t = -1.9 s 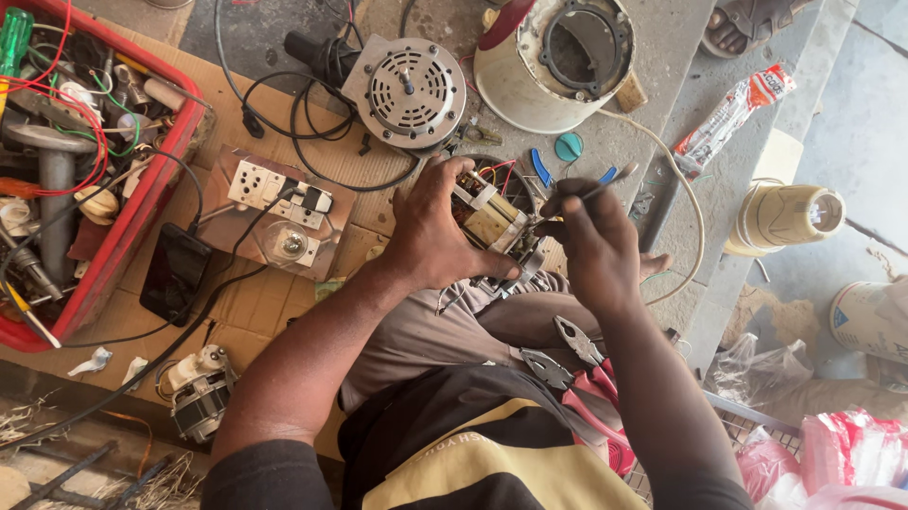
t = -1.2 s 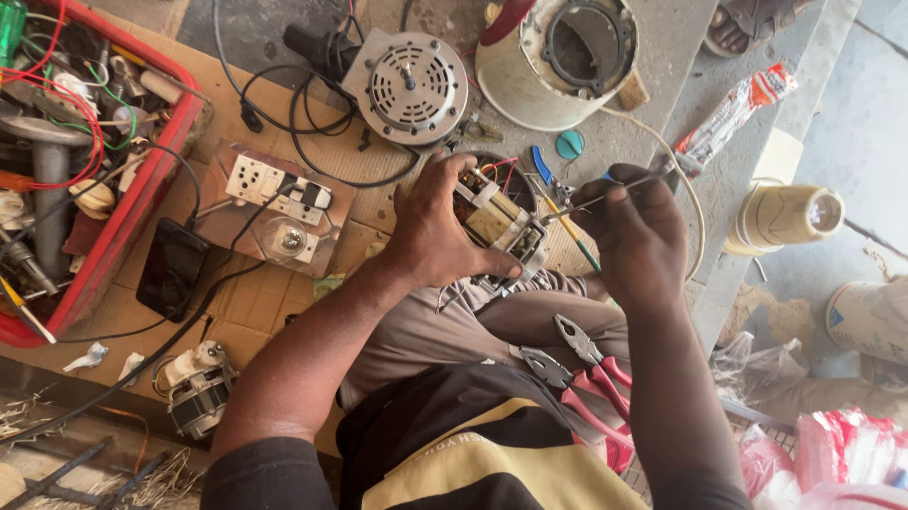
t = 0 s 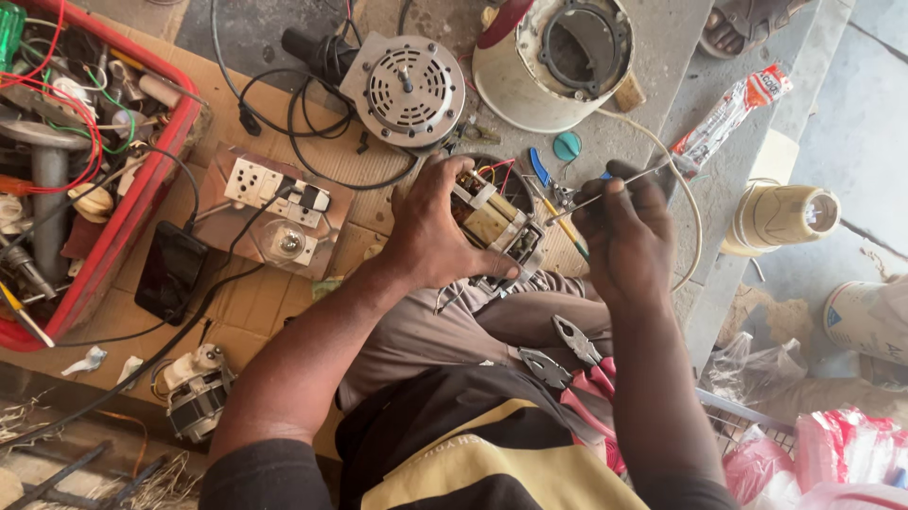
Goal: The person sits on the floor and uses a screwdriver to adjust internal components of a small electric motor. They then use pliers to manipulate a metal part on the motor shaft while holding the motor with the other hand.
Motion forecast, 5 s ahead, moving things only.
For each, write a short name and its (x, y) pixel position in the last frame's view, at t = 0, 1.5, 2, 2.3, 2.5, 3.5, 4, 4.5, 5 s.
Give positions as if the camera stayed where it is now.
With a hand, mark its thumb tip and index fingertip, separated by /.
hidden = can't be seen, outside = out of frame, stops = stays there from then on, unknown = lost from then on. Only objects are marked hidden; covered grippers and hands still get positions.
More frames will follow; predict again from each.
slim metal spanner: (607, 193) (580, 216) (559, 239) (573, 210) (587, 209) (581, 199) (597, 212) (530, 269) (607, 196)
right hand: (617, 189)/(610, 173) (574, 214)/(563, 208) (545, 242)/(532, 228) (583, 204)/(572, 196) (602, 193)/(592, 190) (576, 205)/(564, 197) (588, 218)/(581, 209) (540, 269)/(521, 251) (613, 192)/(603, 181)

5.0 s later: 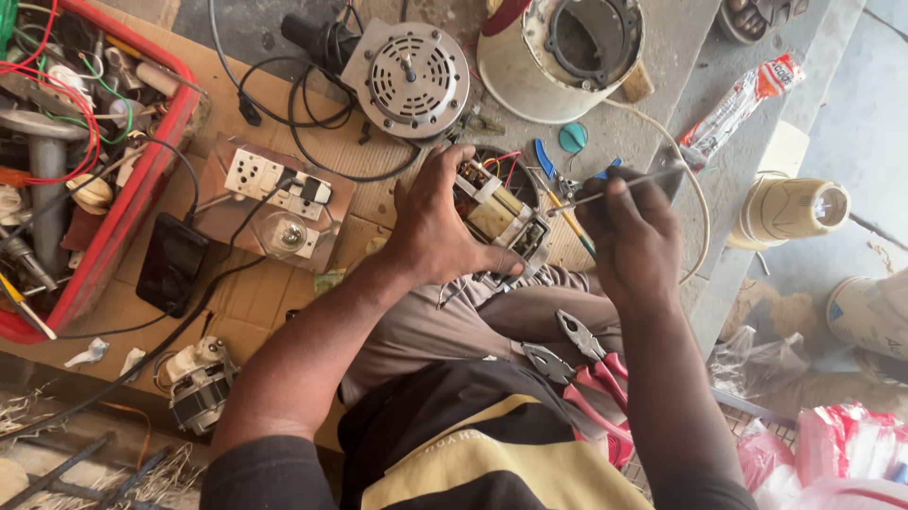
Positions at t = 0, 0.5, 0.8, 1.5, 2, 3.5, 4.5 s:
slim metal spanner: (613, 190) (573, 236) (589, 219) (598, 214) (595, 195) (587, 221) (599, 212)
left hand: (519, 266)/(466, 146) (525, 268)/(465, 140) (519, 268)/(437, 143) (515, 266)/(452, 154) stops
right hand: (620, 186)/(609, 174) (556, 243)/(555, 219) (573, 227)/(568, 215) (584, 223)/(580, 212) (597, 199)/(587, 187) (567, 229)/(563, 210) (581, 222)/(574, 212)

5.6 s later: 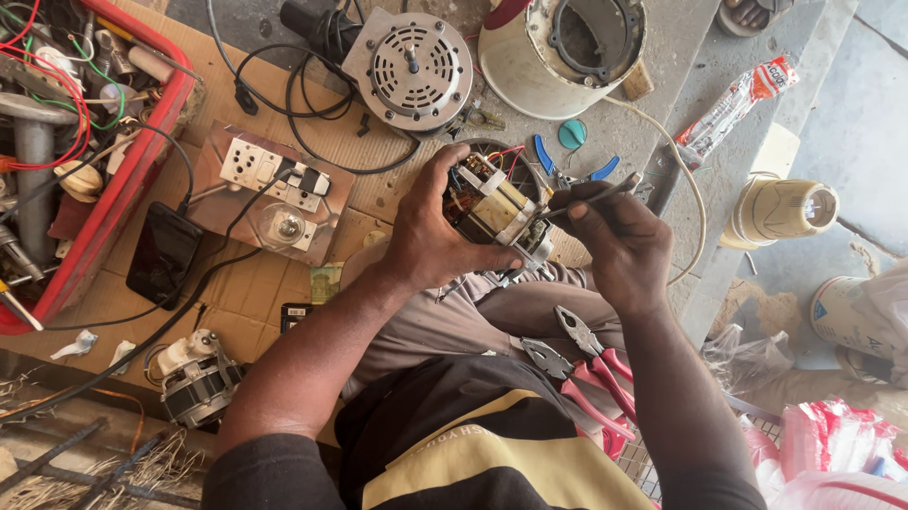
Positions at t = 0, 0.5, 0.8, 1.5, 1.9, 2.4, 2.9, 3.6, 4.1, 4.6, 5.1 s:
small electric motor with yellow core and wires: (498, 207) (497, 207) (496, 208) (429, 199) (448, 201) (488, 210) (509, 233) (548, 282) (553, 284) (539, 302) (519, 254)
slim metal spanner: (590, 200) (592, 192) (592, 189) (526, 166) (517, 175) hidden hidden hidden hidden hidden hidden
left hand: (517, 262)/(464, 145) (517, 258)/(465, 150) (515, 260)/(464, 150) (442, 237)/(409, 145) (460, 255)/(430, 153) (510, 266)/(420, 146) (529, 296)/(447, 166) (542, 340)/(579, 231) (552, 357)/(591, 247) (558, 395)/(586, 285) (551, 327)/(494, 182)
right hand: (577, 212)/(572, 195) (586, 198)/(575, 185) (586, 197)/(575, 184) (492, 179)/(485, 161) (517, 189)/(509, 173) (581, 214)/(566, 229) (548, 263)/(532, 269) (538, 292)/(525, 254) (529, 277)/(505, 258) (539, 274)/(501, 248) (535, 305)/(515, 258)

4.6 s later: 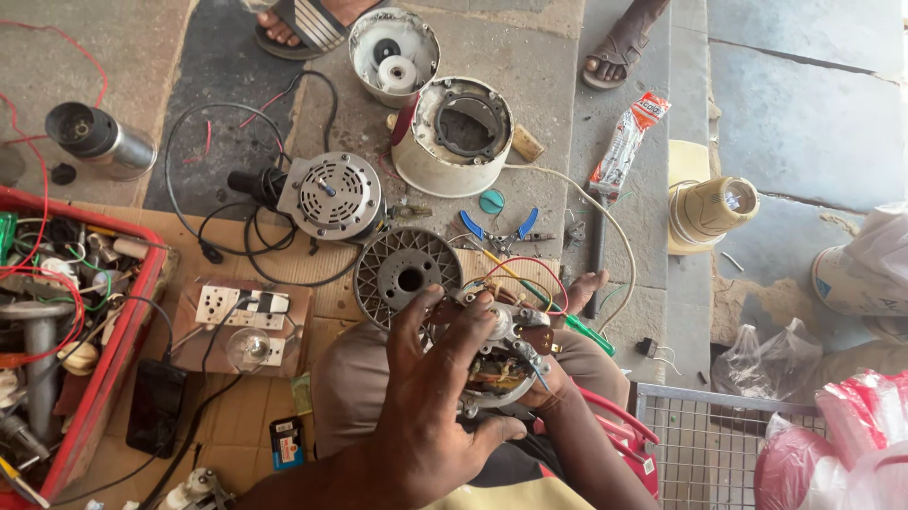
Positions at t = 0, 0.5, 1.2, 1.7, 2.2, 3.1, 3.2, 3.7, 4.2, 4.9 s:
small electric motor with yellow core and wires: (490, 350) (464, 312) (438, 322) (432, 307) (433, 308) (444, 311) stops
slim metal spanner: hidden hidden (574, 317) (515, 352) (516, 337) (520, 296) (504, 302) (504, 293) (484, 302) (516, 284)
left hand: (519, 431)/(484, 319) (500, 369)/(403, 258) (428, 312)/(419, 278) (416, 297)/(394, 268) (437, 308)/(394, 259) (422, 278)/(430, 267) (423, 277)/(430, 266) (428, 282)/(432, 270) (424, 285)/(430, 273) (419, 287)/(429, 272)
right hand: (495, 326)/(458, 313) (500, 356)/(476, 318) (591, 308)/(575, 295) (496, 354)/(495, 345) (547, 325)/(531, 346) (535, 298)/(525, 273) (524, 303)/(512, 280) (518, 295)/(517, 273) (506, 303)/(508, 284) (524, 278)/(539, 257)

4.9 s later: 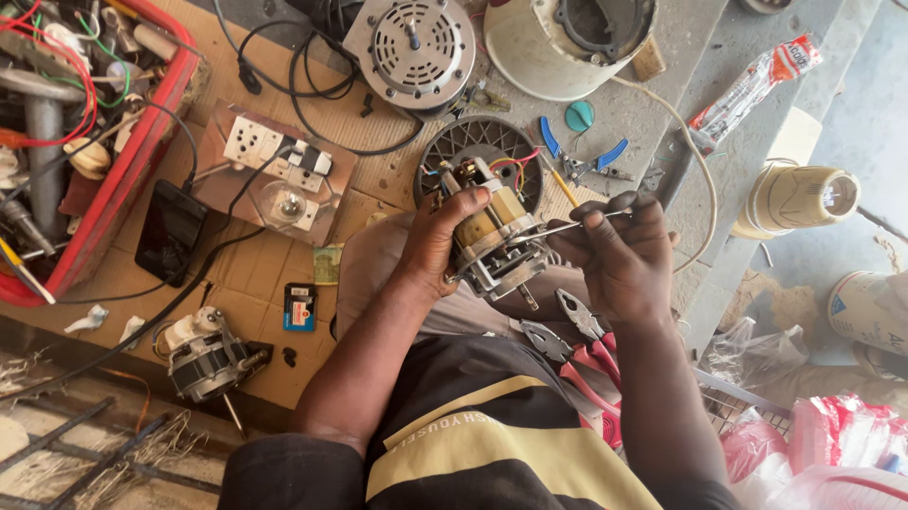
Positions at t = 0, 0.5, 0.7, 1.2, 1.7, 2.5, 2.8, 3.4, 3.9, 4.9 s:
small electric motor with yellow core and wires: (491, 228) (495, 225) (493, 224) (492, 224) (495, 224) (500, 226) (499, 225) (561, 188) (482, 202) (483, 203)
slim metal spanner: (582, 221) (586, 223) (537, 230) (551, 231) (564, 232) (625, 332) (627, 320) (629, 304) (630, 295) (591, 213)
left hand: (479, 194)/(490, 179) (486, 184)/(495, 178) (485, 184)/(493, 175) (488, 184)/(493, 174) (486, 187)/(494, 173) (484, 192)/(492, 171) (491, 212)/(488, 146) (559, 271)/(534, 139) (480, 208)/(484, 196) (480, 200)/(483, 169)
right hand: (594, 218)/(618, 200) (595, 225)/(623, 207) (558, 238)/(567, 227) (528, 265)/(509, 247) (556, 234)/(557, 224) (595, 317)/(609, 300) (575, 258)/(598, 231) (536, 263)/(592, 181) (644, 268)/(634, 242) (609, 217)/(628, 167)

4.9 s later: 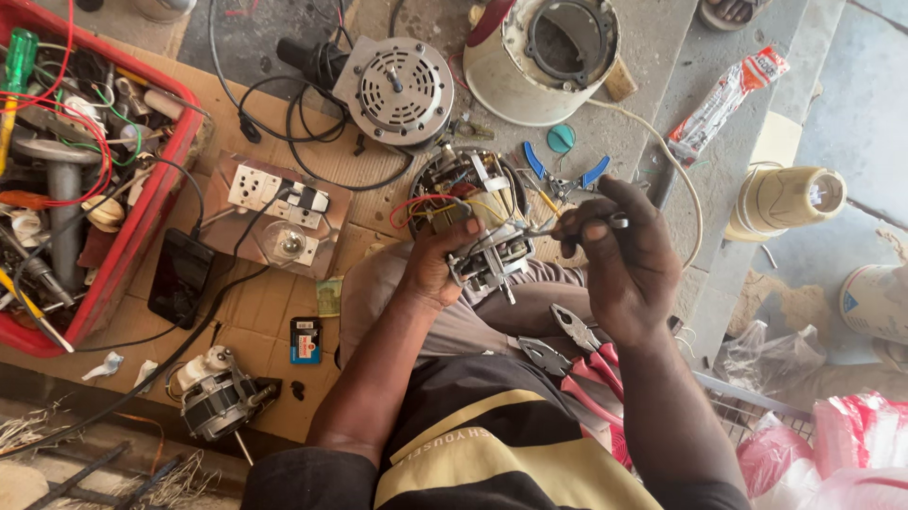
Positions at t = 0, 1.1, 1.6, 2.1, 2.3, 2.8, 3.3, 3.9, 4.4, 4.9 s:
small electric motor with yellow core and wires: (475, 227) (481, 207) (485, 200) stops
slim metal spanner: (575, 228) (549, 227) (579, 207) (546, 209) (563, 210) (536, 209) (548, 205) (562, 200) (512, 207) (570, 205)
left hand: (472, 224)/(474, 194) (487, 206)/(482, 181) (489, 201)/(482, 178) (491, 198)/(485, 177) (491, 199)/(485, 179) (492, 196)/(485, 178) (484, 199)/(478, 179) (487, 197)/(482, 177) (486, 195)/(484, 180) (484, 188)/(484, 167)
right hand: (592, 231)/(604, 183) (625, 219)/(573, 214) (589, 205)/(610, 160) (569, 208)/(559, 201) (565, 205)/(572, 192) (540, 208)/(539, 203) (560, 199)/(559, 196) (609, 177)/(651, 126) (525, 218)/(527, 230) (586, 171)/(584, 165)

